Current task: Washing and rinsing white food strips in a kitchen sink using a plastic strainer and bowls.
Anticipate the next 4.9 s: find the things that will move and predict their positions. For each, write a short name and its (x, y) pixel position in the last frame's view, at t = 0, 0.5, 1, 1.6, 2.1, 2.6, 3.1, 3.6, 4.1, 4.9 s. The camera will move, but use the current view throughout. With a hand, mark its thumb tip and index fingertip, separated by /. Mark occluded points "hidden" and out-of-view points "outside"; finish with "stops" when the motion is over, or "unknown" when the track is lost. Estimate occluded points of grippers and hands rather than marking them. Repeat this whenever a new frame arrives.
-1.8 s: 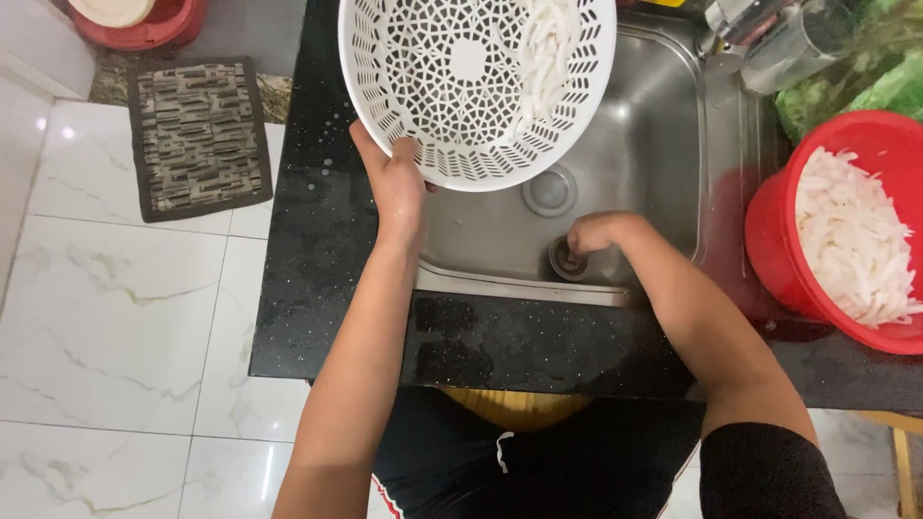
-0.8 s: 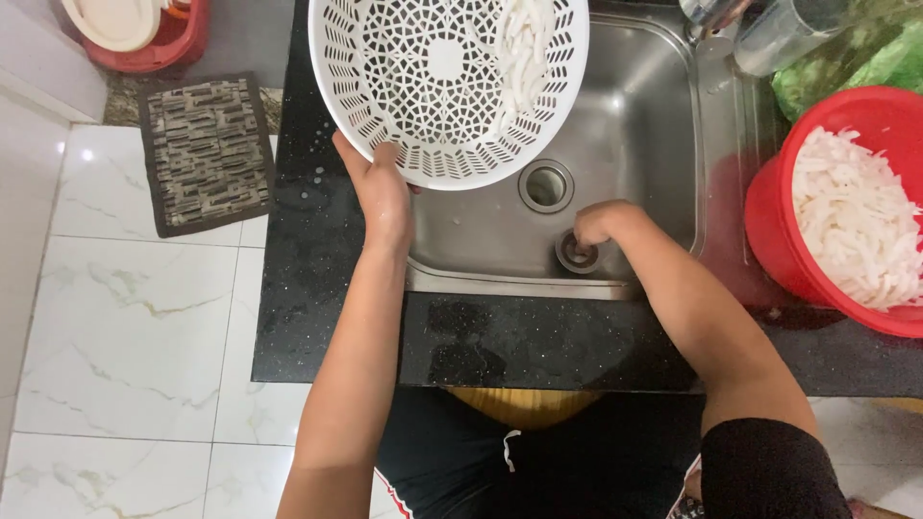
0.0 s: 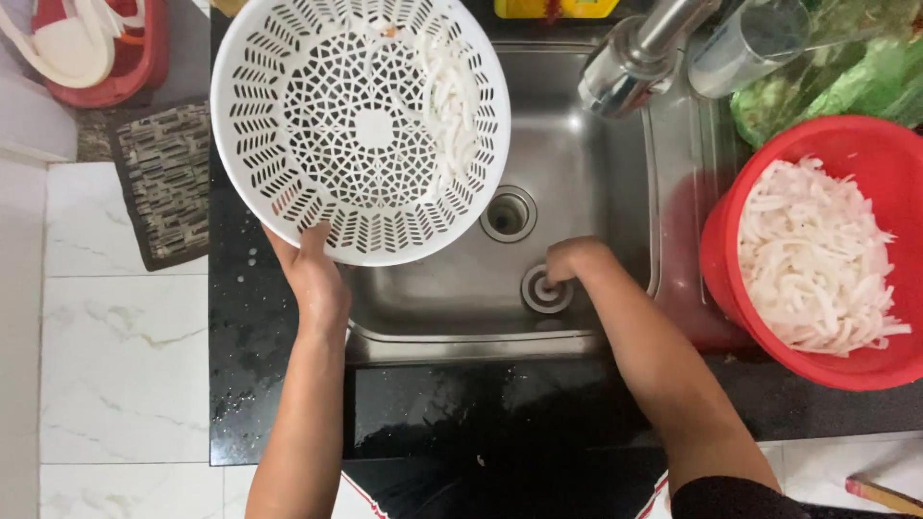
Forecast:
white plastic colander: (366, 127) (424, 174) (457, 265) outside outside outside (697, 261) (427, 208) (490, 246) (502, 267)
small clump of white food strips: (448, 112) (492, 180) (497, 341) hidden hidden hidden hidden hidden hidden hidden
left hand: (332, 226)/(267, 182) (329, 236)/(319, 206) (260, 250)/(235, 203) (512, 362)/(522, 339) (462, 357)/(479, 337) (449, 361)/(467, 343) (503, 361)/(464, 276) (384, 308)/(320, 252) (402, 292)/(419, 254) (404, 302)/(425, 264)
right hand: (551, 280)/(559, 278) (541, 194)/(530, 196) (604, 293)/(576, 266) outside outside outside (739, 368)/(730, 344) (666, 130)/(697, 94) (664, 56)/(645, 75) (663, 78)/(692, 67)

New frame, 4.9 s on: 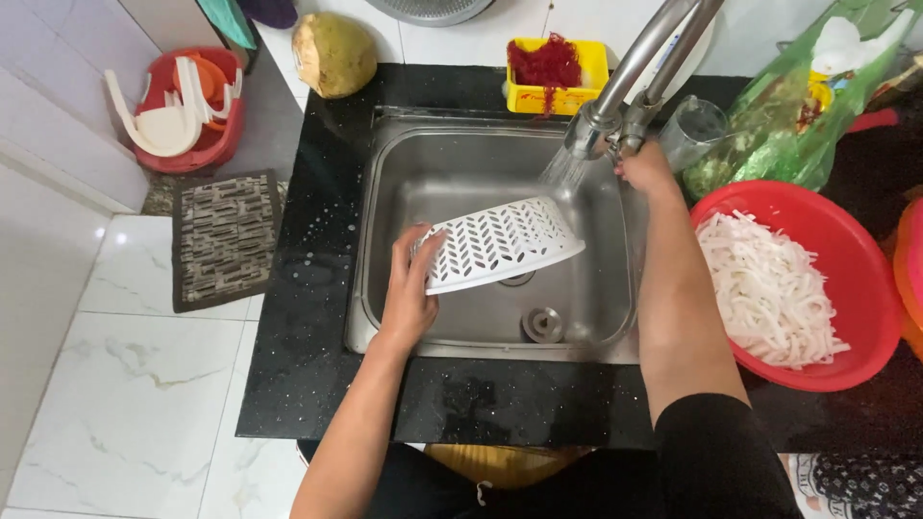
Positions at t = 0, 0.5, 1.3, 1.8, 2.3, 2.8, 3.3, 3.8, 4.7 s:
white plastic colander: (499, 245) (497, 247) (510, 221) (535, 194) (582, 187) (573, 171) (528, 210) (554, 197) (596, 178)
left hand: (423, 275)/(443, 232) (426, 282)/(451, 239) (452, 228)/(512, 197) (525, 228)/(549, 205) (436, 195)/(445, 187) (481, 166)/(496, 160) (438, 201)/(448, 192) (461, 181)/(491, 179) (469, 247)/(461, 245)
right hand: (622, 147)/(644, 143) (596, 156)/(585, 163) (568, 125)/(574, 121) (625, 212)/(591, 221) (674, 215)/(640, 195) (646, 221)/(625, 204) (556, 298)/(615, 196) (602, 247)/(629, 187) (640, 232)/(677, 186)

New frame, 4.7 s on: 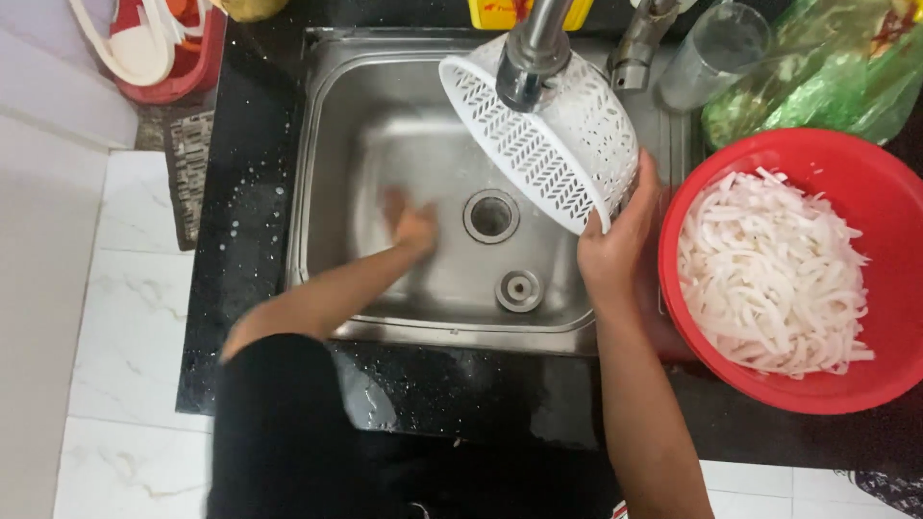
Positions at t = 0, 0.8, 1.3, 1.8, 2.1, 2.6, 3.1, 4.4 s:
white plastic colander: (545, 137) (564, 126) (553, 125) (546, 132) (538, 135) (540, 136) (538, 137) (527, 140)
round metal drain stopper: (519, 290) (519, 290) (519, 290) (519, 290) (519, 290) (519, 290) (510, 265) (490, 216)
left hand: (431, 202)/(427, 197) (462, 199)/(435, 170) (523, 277)/(544, 249) (460, 301)/(495, 276) (478, 232)/(493, 191) (513, 282)/(529, 256) (508, 267)/(508, 258) (483, 217)/(479, 214)

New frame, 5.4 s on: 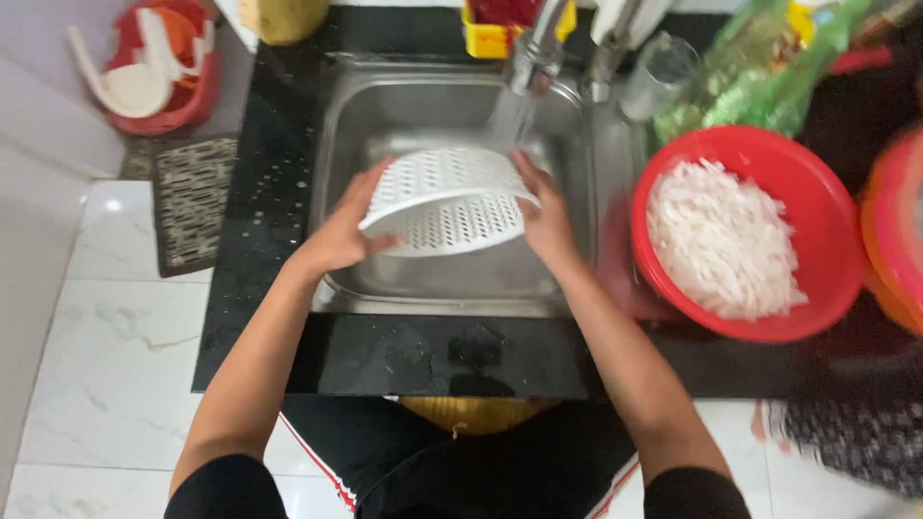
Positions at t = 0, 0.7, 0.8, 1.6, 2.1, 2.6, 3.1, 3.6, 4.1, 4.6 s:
white plastic colander: (447, 202) (324, 136) (354, 154) (451, 215) (468, 234) (457, 221) (403, 181) (332, 175) (418, 159) (318, 141)
red plastic bowl: (748, 234) (748, 234) (744, 233) (540, 195) (493, 139) (505, 149) (511, 140) (515, 172) (503, 177) (552, 128)
large pile of white food strips: (721, 241) (721, 241) (721, 241) (536, 208) (448, 237) (409, 296) stops
left hand: (404, 245)/(391, 158) (291, 216)/(266, 176) (315, 219)/(300, 181) (458, 243)/(411, 221) (430, 245)/(405, 223) (434, 189)/(428, 163) (360, 221)/(368, 149) (289, 225)/(226, 176) (350, 227)/(284, 179) (303, 239)/(244, 197)
right hand: (520, 195)/(517, 152) (866, 309)/(890, 296) (814, 314)/(783, 309) (598, 214)/(606, 193) (534, 197)/(507, 168) (544, 214)/(504, 194) (582, 214)/(531, 182) (569, 211)/(576, 181) (543, 203)/(562, 177) (597, 194)/(645, 163)

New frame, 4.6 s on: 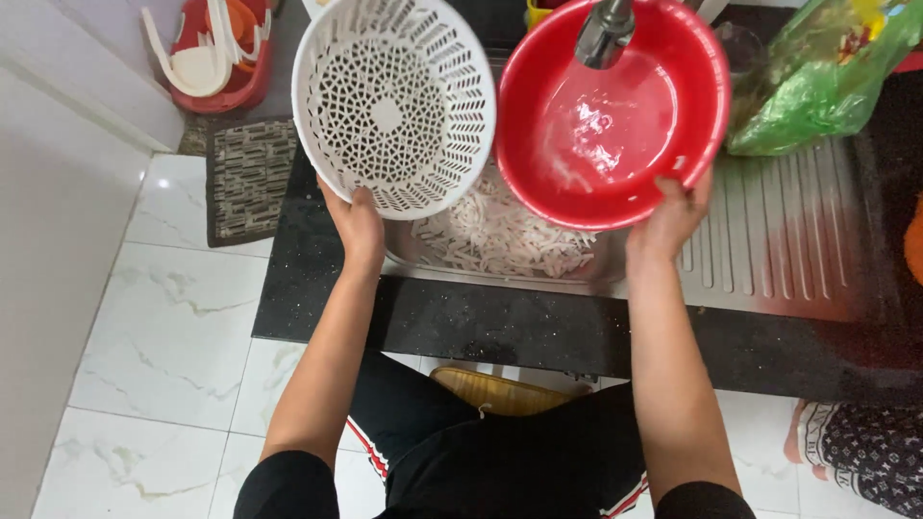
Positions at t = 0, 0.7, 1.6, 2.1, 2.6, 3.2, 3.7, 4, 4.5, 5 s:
white plastic colander: (392, 107) (468, 164) (503, 195) (484, 180) (503, 207) (510, 199) (498, 163) (483, 164) (475, 147) (443, 112)
red plastic bowl: (611, 110) (669, 97) (593, 77) (581, 72) (552, 73) (552, 67) (587, 69) (605, 71) (658, 90) (723, 104)
left hand: (368, 198)/(321, 154) (430, 219)/(436, 144) (537, 218)/(571, 208) (514, 211)/(547, 199) (502, 228)/(545, 214) (508, 210)/(536, 198) (422, 167)/(444, 114) (426, 170)/(427, 148) (425, 183)/(401, 139) (412, 161)/(374, 107)
right hand: (655, 171)/(707, 142) (700, 163)/(762, 134) (613, 165)/(644, 147) (567, 161)/(583, 142) (550, 142)/(552, 131) (574, 133)/(579, 129) (636, 115)/(651, 114) (671, 117)/(686, 107) (715, 137)/(731, 125) (755, 180)/(782, 165)

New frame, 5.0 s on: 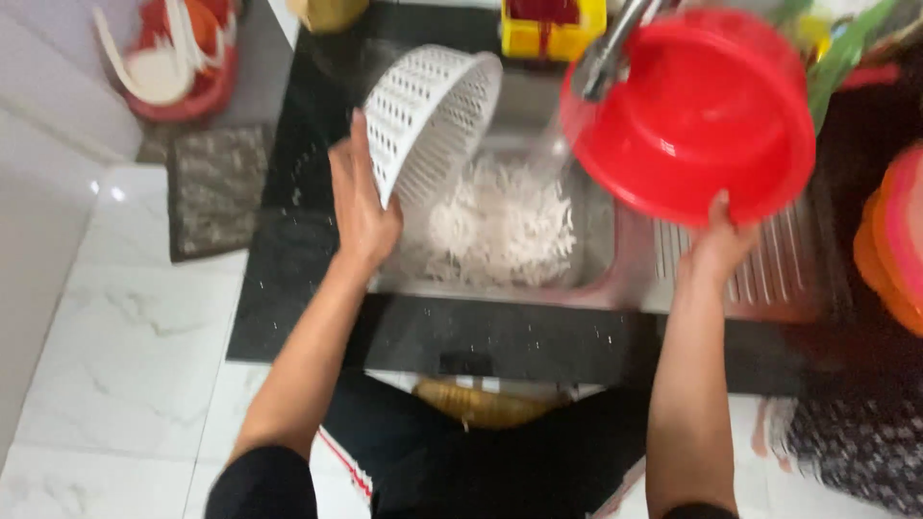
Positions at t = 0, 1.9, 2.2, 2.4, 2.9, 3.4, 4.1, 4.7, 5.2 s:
white plastic colander: (428, 127) (392, 135) (376, 161) (600, 162) (696, 222) (725, 240) stops
red plastic bowl: (689, 118) hidden (835, 182) (827, 248) (694, 228) (714, 244) stops
left hand: (395, 174)/(355, 121) (342, 197)/(303, 150) (352, 217)/(363, 194) (547, 200)/(502, 192) (681, 226)/(671, 182) (400, 277)/(406, 257) (335, 404)/(355, 397) (314, 334)/(254, 304) (481, 221)/(465, 187)

